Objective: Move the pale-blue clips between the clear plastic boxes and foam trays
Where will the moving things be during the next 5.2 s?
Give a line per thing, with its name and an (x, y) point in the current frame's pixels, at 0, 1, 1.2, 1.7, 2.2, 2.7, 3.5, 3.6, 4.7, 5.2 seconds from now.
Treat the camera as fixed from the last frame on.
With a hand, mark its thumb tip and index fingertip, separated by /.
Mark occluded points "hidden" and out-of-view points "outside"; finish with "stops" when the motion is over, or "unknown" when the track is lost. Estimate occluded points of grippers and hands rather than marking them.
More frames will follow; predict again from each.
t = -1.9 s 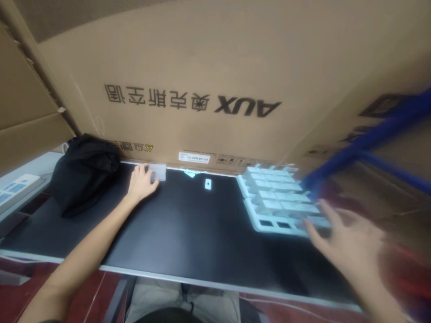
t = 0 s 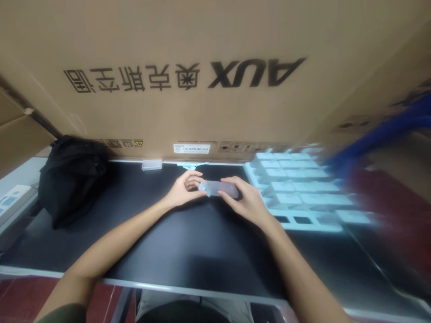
clear plastic box: (220, 188) (212, 193) (213, 194) (227, 185) (229, 183) (232, 182) (231, 182) (231, 182) (225, 195) (290, 223)
pale-blue slotted lid: (203, 188) (197, 189) (198, 189) (211, 183) (214, 181) (216, 179) (215, 181) (215, 181) (208, 192) (292, 218)
pale-blue slotted lid: (191, 168) (191, 168) (191, 168) (191, 168) (195, 171) (193, 174) (190, 184) stops
pale-blue stick clip: (182, 164) (182, 164) (182, 164) (186, 164) (190, 165) (194, 165) (190, 170) (189, 170) (201, 189) hidden
left hand: (206, 195)/(202, 177) (202, 190)/(202, 178) (205, 194)/(199, 174) (194, 173)/(198, 167) (192, 172)/(195, 168) (192, 169)/(193, 166) (186, 177)/(188, 178) (183, 172)/(185, 173) (205, 191)/(205, 194) (191, 180)/(192, 174)
right hand: (221, 192)/(220, 183) (207, 194)/(215, 187) (208, 194)/(216, 188) (224, 182)/(229, 178) (226, 181)/(231, 176) (229, 179)/(234, 175) (227, 180)/(233, 175) (227, 180)/(233, 175) (218, 198)/(227, 194) (289, 226)/(289, 209)

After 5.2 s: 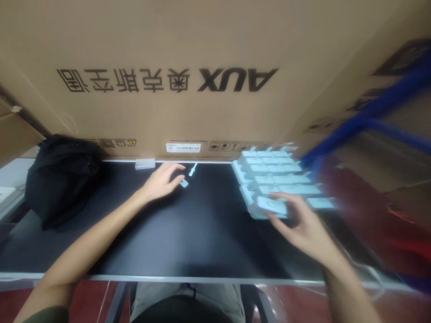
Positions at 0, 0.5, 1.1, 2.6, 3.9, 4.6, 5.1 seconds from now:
clear plastic box: (269, 209) (297, 211) (294, 208) (284, 210) stops
clear plastic box: (145, 164) (147, 163) (145, 163) (145, 165) (166, 186) (168, 189) (169, 192)
pale-blue slotted lid: (271, 205) (302, 209) (300, 205) (285, 206) stops
pale-blue slotted lid: (184, 183) (184, 183) (184, 183) (184, 183) (186, 187) (175, 187) (175, 192)
left hand: (183, 177)/(185, 171) (144, 166)/(143, 162) (144, 169)/(142, 164) (144, 170)/(142, 165) (173, 195)/(170, 175) (173, 197)/(173, 178) (175, 205)/(176, 178)
right hand: (269, 213)/(269, 198) (302, 210)/(295, 202) (303, 206)/(289, 197) (293, 197)/(298, 190) (185, 188)/(188, 187) (179, 189)/(182, 185) (173, 192)/(182, 195)

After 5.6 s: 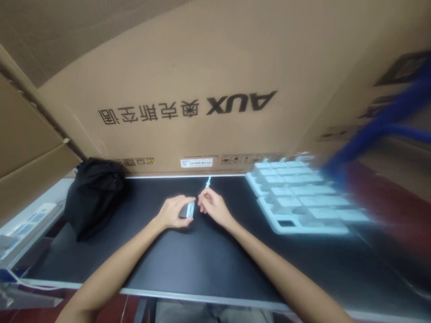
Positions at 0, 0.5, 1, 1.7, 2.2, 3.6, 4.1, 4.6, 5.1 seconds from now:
clear plastic box: (308, 223) (308, 223) (308, 223) (308, 223) (308, 223) (308, 223) (197, 203) (246, 190) hidden
clear plastic box: (185, 210) (183, 209) (181, 205) (196, 203) (251, 207) (254, 226) (182, 201) (230, 191) hidden
pale-blue slotted lid: (311, 219) (311, 219) (311, 219) (311, 219) (311, 219) (311, 219) (195, 204) (252, 191) hidden
pale-blue slotted lid: (191, 210) (188, 209) (186, 204) (201, 201) (259, 204) (255, 215) (181, 193) (230, 183) hidden
pale-blue stick clip: (208, 183) (208, 181) (202, 188) (204, 201) (267, 203) hidden hidden hidden hidden
pale-blue slotted tray: (303, 210) (303, 210) (303, 210) (303, 210) (303, 210) (273, 218) (198, 194) (243, 184) (279, 175)
pale-blue slotted tray: (285, 175) (285, 175) (285, 175) (285, 175) (285, 175) (285, 175) (295, 202) (304, 228) (297, 208)
clear plastic box: hidden hidden hidden hidden hidden hidden hidden (345, 236) (336, 219)
pale-blue slotted lid: hidden hidden hidden hidden hidden hidden hidden (347, 229) (338, 211)
left hand: (191, 218)/(194, 200) (187, 215)/(191, 199) (186, 211)/(188, 196) (201, 213)/(199, 190) (264, 219)/(259, 202) (244, 231)/(248, 210) (178, 207)/(177, 190) (222, 201)/(224, 181) (256, 201)/(255, 197)
right hand: (198, 195)/(200, 200) (209, 186)/(209, 180) (209, 189)/(207, 189) (200, 206)/(200, 196) (266, 208)/(263, 202) (334, 185)/(339, 175) unknown

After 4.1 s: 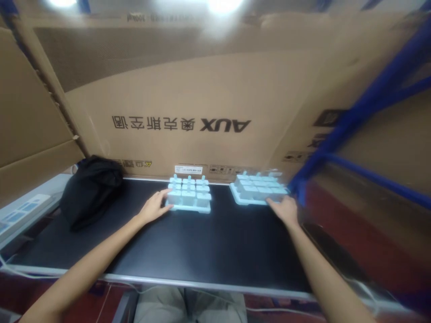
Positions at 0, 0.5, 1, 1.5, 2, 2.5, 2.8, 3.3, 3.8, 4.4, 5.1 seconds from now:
clear plastic box: (189, 201) (231, 193) hidden hidden hidden hidden hidden hidden hidden hidden hidden
clear plastic box: (175, 200) (217, 195) hidden hidden hidden hidden hidden hidden hidden hidden hidden
pale-blue slotted lid: (189, 194) (231, 187) hidden hidden hidden hidden hidden hidden hidden hidden hidden
pale-blue slotted lid: (175, 193) (217, 188) hidden hidden hidden hidden hidden hidden hidden hidden hidden
pale-blue slotted tray: (189, 196) (228, 190) (257, 185) stops
pale-blue slotted tray: (266, 207) (273, 229) (268, 212) (262, 208) stops
clear plastic box: hidden (301, 236) (295, 223) (326, 224) (208, 196) (202, 190) (210, 189) (213, 186) stops
clear plastic box: hidden hidden hidden hidden hidden hidden hidden (264, 212) (281, 225) (288, 224) (196, 185)
pale-blue slotted lid: hidden (302, 230) (297, 216) (332, 218) (203, 192) (187, 193) (189, 190) (190, 187) stops
pale-blue stick clip: hidden hidden hidden (335, 209) (181, 185) (179, 176) (179, 176) (179, 176) (179, 176) (179, 176) hidden
pale-blue slotted lid: hidden hidden hidden hidden hidden hidden hidden hidden (283, 219) (294, 220) (193, 183)
pale-blue stick clip: hidden hidden hidden hidden hidden hidden hidden hidden hidden (302, 215) (183, 182)
left hand: (171, 205)/(171, 190) (209, 204)/(212, 186) (237, 205)/(237, 202) (217, 197)/(217, 198) (180, 191)/(181, 189) (182, 192)/(183, 191) (187, 193)/(186, 192) (186, 188)/(187, 189) (186, 187)/(185, 187) (184, 185)/(184, 187) (177, 181)/(178, 182)

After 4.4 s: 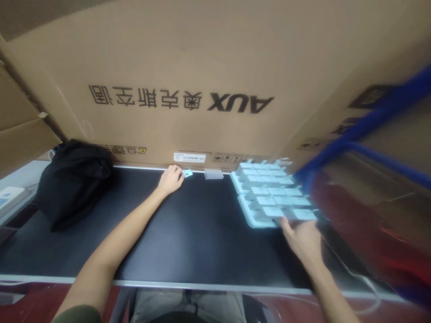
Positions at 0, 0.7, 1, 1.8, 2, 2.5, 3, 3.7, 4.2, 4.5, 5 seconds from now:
clear plastic box: (297, 219) (197, 176) (195, 170) (216, 171) (216, 177) (214, 183) stops
clear plastic box: hidden hidden hidden hidden hidden hidden (270, 210) (269, 217) (270, 214) (272, 217) (197, 170)
pale-blue slotted lid: (304, 214) (194, 173) (191, 170) (183, 177) (185, 181) (185, 180) hidden hidden hidden hidden hidden
pale-blue stick clip: (315, 211) (182, 172) (183, 172) hidden hidden hidden (172, 177) (172, 177) (172, 177) (172, 177) hidden
pale-blue slotted lid: hidden hidden hidden hidden hidden hidden hidden (272, 212) (274, 208) (278, 212) (193, 170)
left hand: (183, 175)/(183, 176) (175, 170)/(176, 172) (176, 173)/(178, 172) (185, 179)/(184, 176) (187, 184)/(188, 181) (186, 184)/(187, 182) (198, 186)/(201, 181) (216, 188)/(214, 184) (218, 187)/(216, 183) (199, 186)/(198, 182) (173, 181)/(174, 181)
right hand: (281, 216)/(291, 219) (191, 180)/(199, 174) (189, 174)/(198, 168) (218, 176)/(214, 167) (219, 182)/(214, 173) (217, 189)/(211, 182) (262, 194)/(263, 186) (259, 218)/(274, 221) (256, 213)/(268, 215) (257, 216)/(266, 213) (191, 175)/(199, 165)

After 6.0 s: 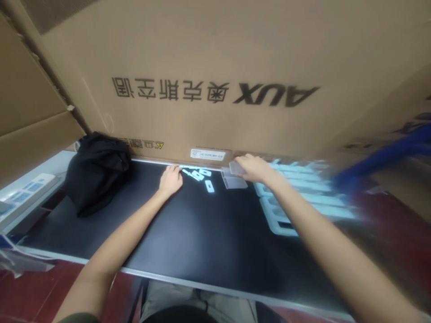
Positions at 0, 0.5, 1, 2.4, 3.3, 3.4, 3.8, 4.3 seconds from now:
clear plastic box: hidden hidden (336, 216) (335, 216) (369, 221) (380, 219) (230, 169) (207, 168)
pale-blue slotted lid: (209, 187) (209, 187) (204, 188) (193, 179) stops
pale-blue slotted lid: hidden hidden (341, 212) (339, 210) (399, 224) (425, 225) (233, 167) (204, 167)
left hand: (179, 174)/(183, 171) (196, 184)/(198, 178) (202, 193)/(204, 191) (188, 175)/(187, 171) (186, 174)/(184, 172) stops
right hand: (238, 173)/(235, 165) (235, 174)/(230, 166) (234, 189)/(232, 187) (317, 215)/(330, 220) (351, 213)/(396, 213) (359, 213)/(406, 204) (235, 177)/(234, 169) (202, 171)/(211, 165)

